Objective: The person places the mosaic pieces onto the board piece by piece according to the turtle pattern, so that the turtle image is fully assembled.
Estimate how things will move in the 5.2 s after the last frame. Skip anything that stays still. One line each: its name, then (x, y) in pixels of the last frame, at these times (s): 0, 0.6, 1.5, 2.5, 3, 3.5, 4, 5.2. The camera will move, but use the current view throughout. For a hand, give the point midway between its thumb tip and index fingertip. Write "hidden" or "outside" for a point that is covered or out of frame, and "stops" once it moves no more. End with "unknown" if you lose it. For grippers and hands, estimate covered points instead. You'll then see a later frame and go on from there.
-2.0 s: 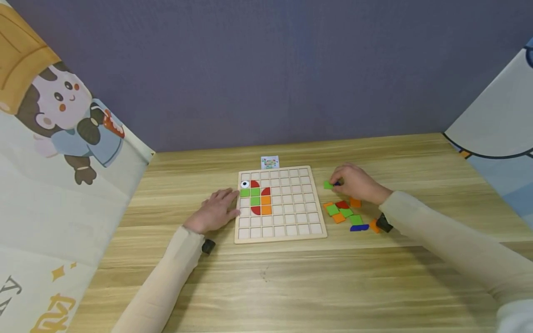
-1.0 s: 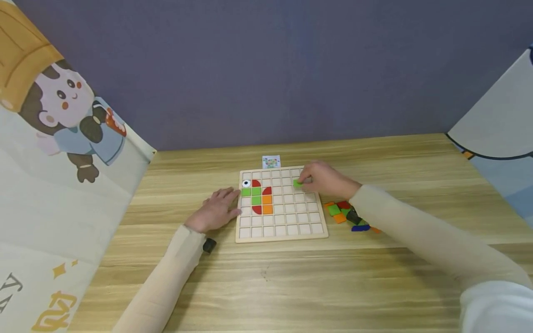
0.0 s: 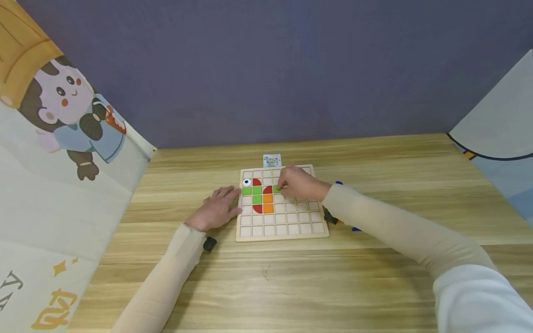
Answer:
orange square tile: hidden hidden hidden (357, 206) (358, 206) (357, 206) (349, 198) (311, 193)
right hand: (281, 192) (282, 192) (331, 198) (362, 211) (364, 210) (365, 211) (356, 203) (316, 199)

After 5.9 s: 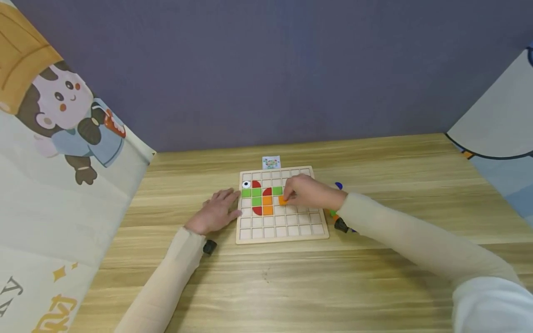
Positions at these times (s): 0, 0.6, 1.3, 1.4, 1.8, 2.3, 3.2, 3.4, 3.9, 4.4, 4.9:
green square tile: (332, 213) (332, 213) (332, 213) (332, 213) (332, 213) (332, 213) (333, 212) (333, 212) (333, 213) (318, 210) (302, 206)
right hand: (287, 204) (281, 203) (287, 204) (292, 201) (328, 189) (348, 197) (339, 217) (340, 217) (340, 216) (326, 215) (308, 209)

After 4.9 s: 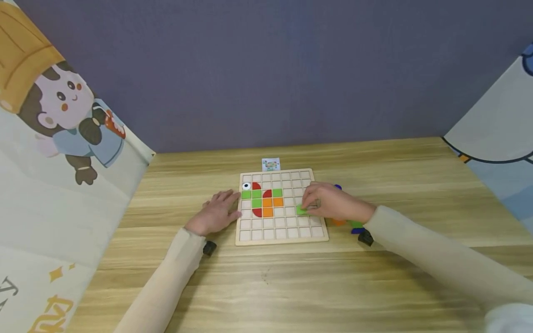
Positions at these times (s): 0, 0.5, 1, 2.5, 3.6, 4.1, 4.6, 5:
green square tile: (301, 211) (289, 211) (281, 212) stops
orange square tile: hidden hidden hidden hidden (330, 210) (329, 203) (329, 202) (316, 198)
right hand: (307, 214) (294, 215) (285, 216) (293, 209) (338, 216) (335, 210) (336, 207) (321, 202)

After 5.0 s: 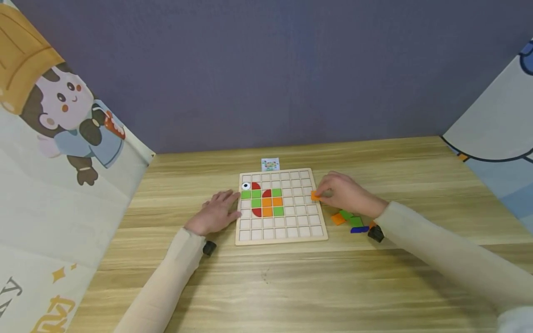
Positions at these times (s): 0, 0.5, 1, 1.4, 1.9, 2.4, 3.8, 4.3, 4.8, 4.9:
orange square tile: (316, 197) (292, 193) (287, 191) (287, 192) (289, 188) stops
green square tile: (346, 215) (346, 215) (346, 215) (346, 215) (346, 215) (346, 215) (347, 199) (346, 200) (347, 205) (349, 205)
right hand: (320, 201) (296, 197) (290, 196) (294, 192) (324, 190) (348, 209) (353, 212) stops

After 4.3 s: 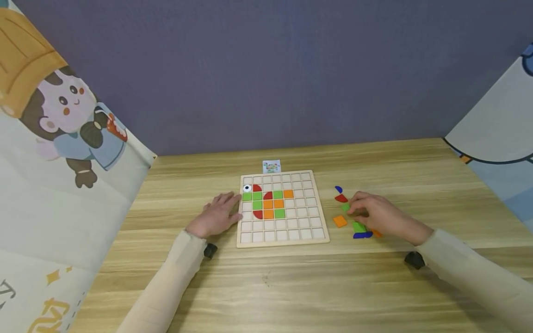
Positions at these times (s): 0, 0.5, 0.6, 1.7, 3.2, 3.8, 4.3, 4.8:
green square tile: (346, 207) (347, 212) (349, 213) (293, 203) stops
right hand: (354, 221) (354, 220) (353, 218) (297, 204) (321, 208) (343, 223) (349, 226) (348, 225)

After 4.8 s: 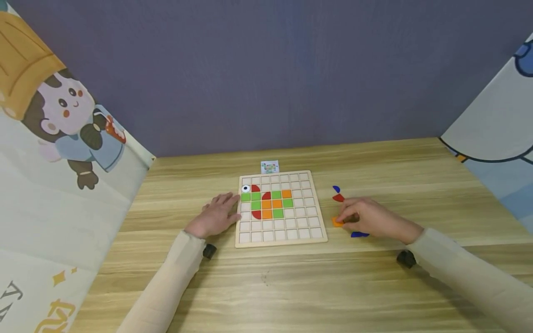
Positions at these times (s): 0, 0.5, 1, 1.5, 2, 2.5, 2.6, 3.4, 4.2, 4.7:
orange square tile: (337, 222) (326, 216) (297, 212) (289, 213) stops
right hand: (343, 228) (329, 222) (301, 217) (293, 217) (293, 217) (320, 199) (328, 197) (339, 203) (334, 207) (331, 205)

